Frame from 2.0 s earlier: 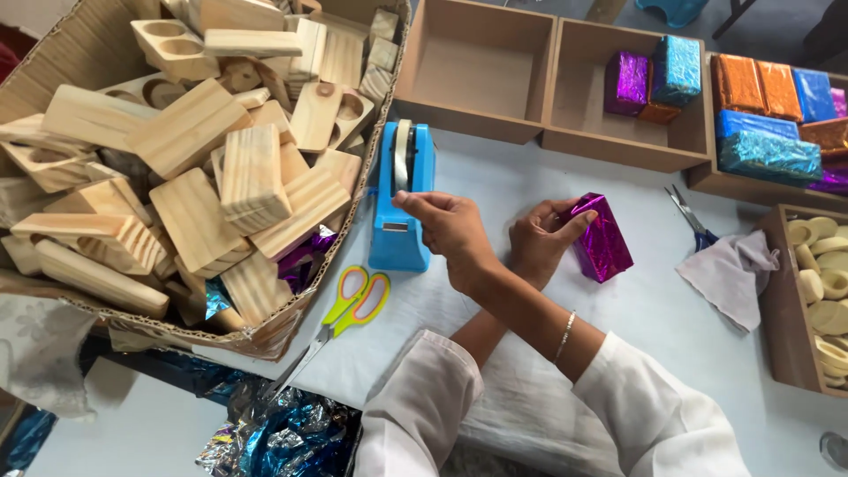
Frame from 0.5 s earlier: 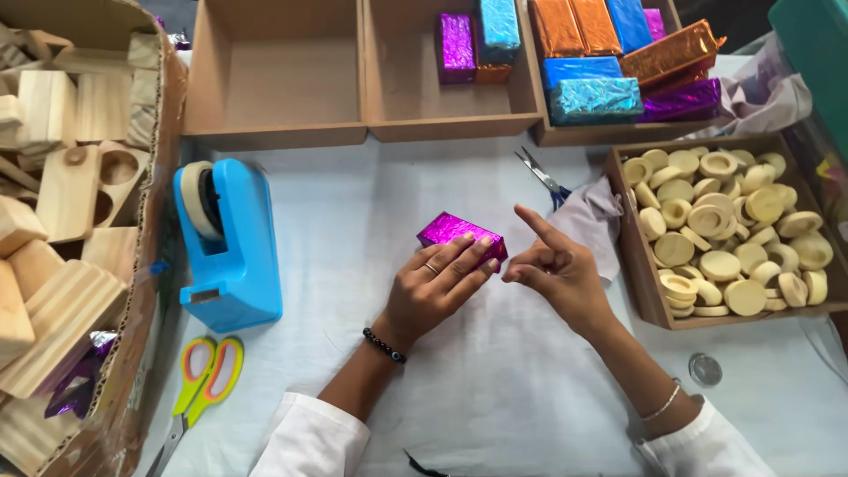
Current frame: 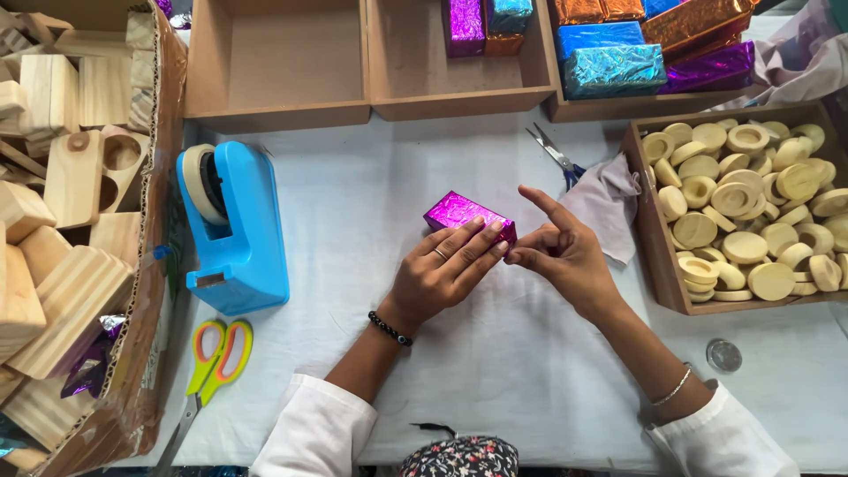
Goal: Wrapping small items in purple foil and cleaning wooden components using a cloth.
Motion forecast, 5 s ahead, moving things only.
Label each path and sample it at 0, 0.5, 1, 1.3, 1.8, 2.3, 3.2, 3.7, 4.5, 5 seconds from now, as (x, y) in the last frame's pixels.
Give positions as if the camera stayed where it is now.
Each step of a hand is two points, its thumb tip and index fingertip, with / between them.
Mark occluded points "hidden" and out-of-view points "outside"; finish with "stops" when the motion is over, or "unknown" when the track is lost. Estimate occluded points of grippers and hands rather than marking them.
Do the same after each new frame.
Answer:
purple foil-wrapped block: (469, 220) (467, 217) (466, 225) (456, 221) (474, 228) (495, 241) (501, 244) (500, 244) (490, 229) (472, 28)
left hand: (484, 254)/(501, 242) (488, 254)/(508, 237) (471, 243)/(454, 200) (466, 237)/(446, 200) (483, 248)/(466, 206) (500, 264)/(492, 227) (502, 269)/(499, 233) (501, 268)/(497, 233) (497, 267)/(478, 223) (488, 67)/(435, 27)
right hand: (513, 255)/(525, 189) (509, 256)/(520, 193) (493, 278)/(519, 210) (489, 282)/(511, 221) (503, 275)/(511, 234) (491, 293)/(504, 238) (519, 265)/(523, 257) (520, 265)/(513, 258) (531, 264)/(517, 253) (529, 263)/(517, 252)

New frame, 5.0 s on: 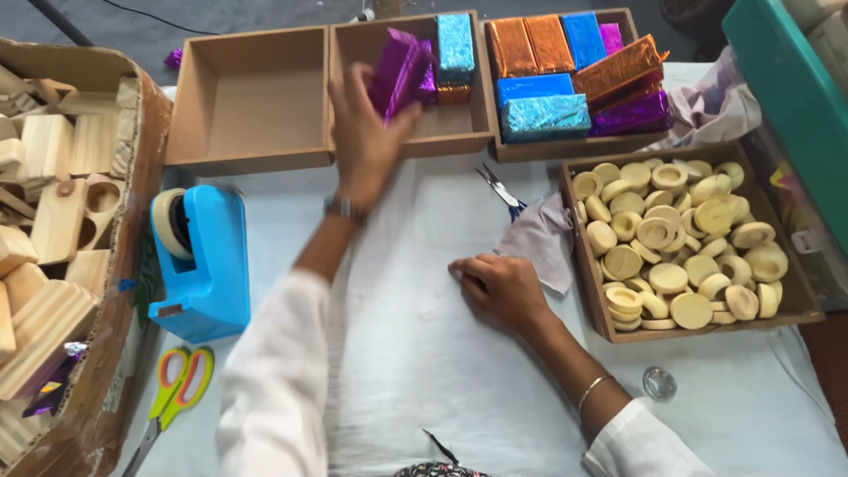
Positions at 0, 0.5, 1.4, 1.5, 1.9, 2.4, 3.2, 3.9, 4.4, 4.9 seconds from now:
purple foil-wrapped block: (398, 74) (411, 62) (423, 65) stops
left hand: (419, 106)/(372, 74) (413, 115)/(391, 66) (424, 108)/(407, 116) (414, 108)/(409, 117) (446, 108)/(400, 94) (447, 111)/(390, 34) (678, 259)/(681, 202) (724, 255)/(735, 195) (699, 221)/(740, 201) (736, 187)/(768, 139)
right hand: (465, 278)/(455, 268) (465, 275)/(455, 269) (458, 271)/(452, 265) (461, 274)/(454, 267) (461, 272)/(456, 265) (463, 272)/(458, 263) (461, 281)/(459, 265) (459, 294)/(456, 270) (460, 303)/(459, 269) (461, 293)/(460, 278)

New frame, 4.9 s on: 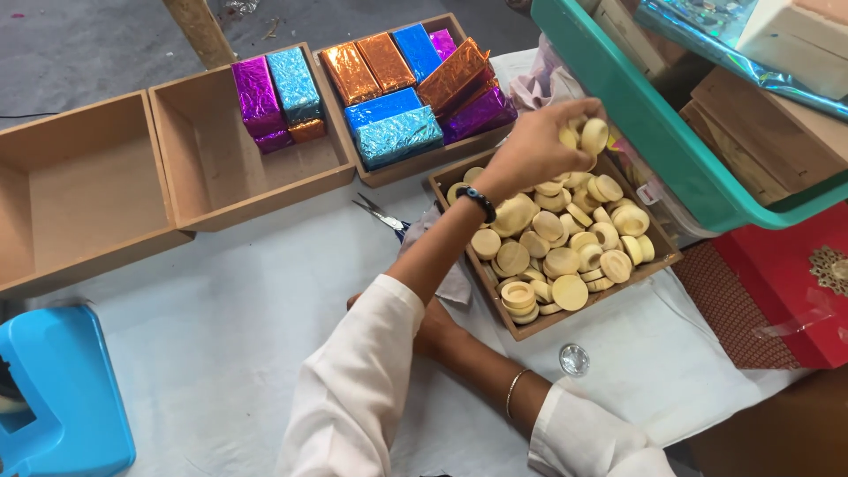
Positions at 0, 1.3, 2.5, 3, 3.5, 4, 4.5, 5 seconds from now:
small pale pink cloth: (431, 245) (431, 245) (431, 245) (431, 245) (431, 245) (431, 245) (431, 245) (448, 239)
round wooden disc: hidden hidden hidden hidden hidden hidden (502, 199) (262, 289)
round wooden disc: hidden hidden hidden hidden hidden hidden (503, 185) (251, 232)
left hand: (585, 166)/(599, 116) (602, 239)/(583, 185) (570, 101)/(599, 158) (577, 136)/(573, 161) (563, 176)/(564, 165) (542, 233)/(532, 204) (506, 202)/(486, 179) (277, 332)/(253, 296)
right hand: (366, 332)/(362, 316) (363, 339)/(358, 317) (359, 337)/(357, 323) (364, 332)/(360, 328) (360, 332)/(358, 329) (363, 325)/(373, 320) (372, 315)/(378, 311) (410, 271)/(404, 233)

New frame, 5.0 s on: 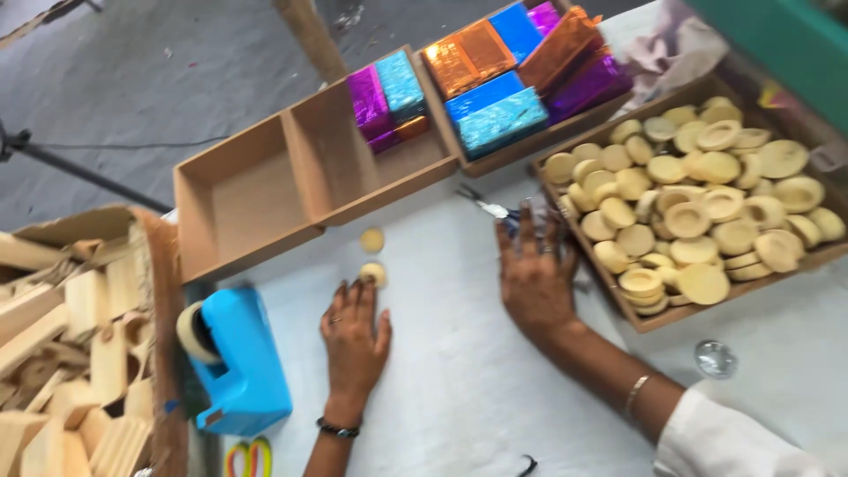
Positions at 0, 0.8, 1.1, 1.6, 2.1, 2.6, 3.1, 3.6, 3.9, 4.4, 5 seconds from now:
small pale pink cloth: (546, 228) (405, 284) (406, 294) (403, 290) (402, 290) (421, 283) (407, 274) (411, 290) (420, 286) (427, 289) (428, 274)
round wooden disc: (372, 274) hidden hidden hidden hidden hidden hidden (395, 302) (408, 307) (405, 307) (383, 295)
left hand: (386, 312)/(365, 280) (404, 327)/(380, 299) (399, 331)/(372, 299) unknown
right hand: (507, 259)/(501, 223) (414, 319)/(396, 303) (416, 327)/(393, 315) (418, 323)/(399, 312) (417, 323)/(398, 310) (419, 300)/(414, 290) (417, 309)/(408, 297) (412, 318)/(404, 296) (421, 313)/(417, 290) (420, 318)/(416, 294) (438, 283)/(431, 276)

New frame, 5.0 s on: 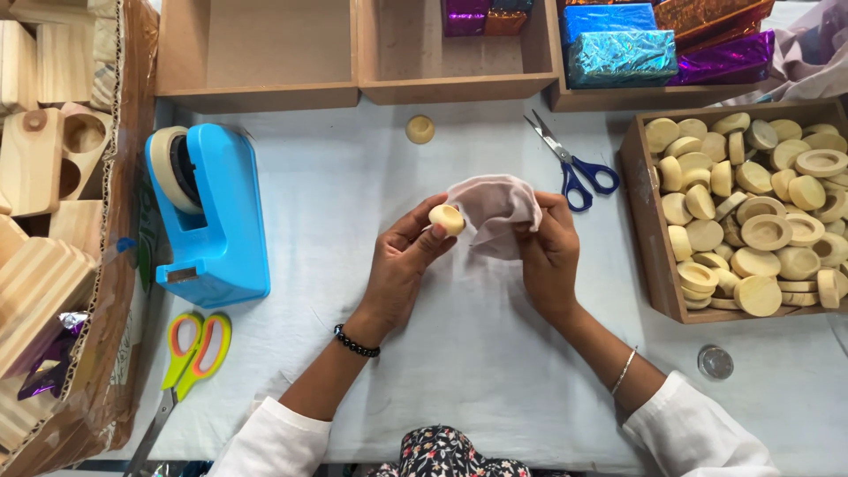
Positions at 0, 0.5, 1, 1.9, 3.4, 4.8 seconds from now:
small pale pink cloth: (497, 211) (491, 243) (487, 261) (520, 250) (514, 254) (510, 257)
round wooden disc: (447, 220) (469, 237) (473, 244) (482, 246) stops
left hand: (445, 229)/(451, 200) (468, 251)/(469, 216) (472, 262)/(472, 229) (479, 270)/(480, 229) (479, 267)/(476, 238) (474, 268)/(473, 242)
right hand: (510, 224)/(505, 215) (521, 222)/(495, 219) (490, 249)/(492, 235) (501, 253)/(508, 222) (499, 263)/(504, 242) (493, 268)/(500, 253)

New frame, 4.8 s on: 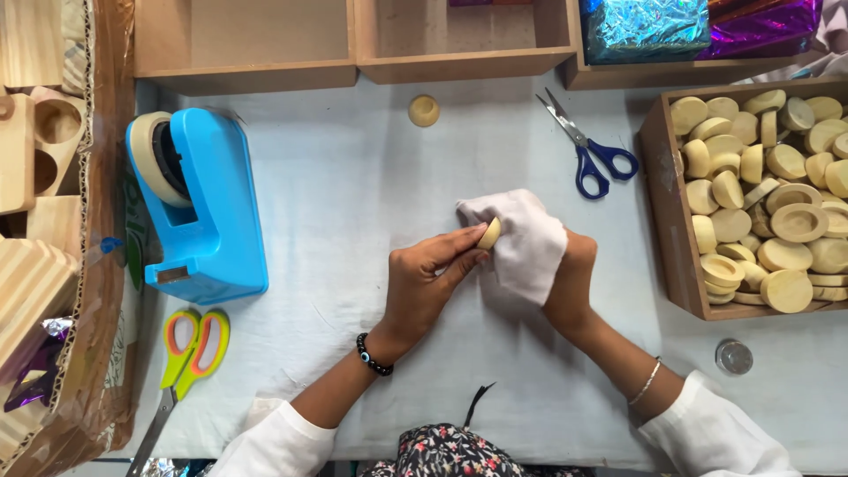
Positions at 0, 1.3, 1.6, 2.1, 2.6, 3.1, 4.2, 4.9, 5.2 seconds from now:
small pale pink cloth: (522, 241) (504, 239) (508, 246) (503, 250) (501, 253) (505, 254) (497, 246) (488, 250) (485, 250)

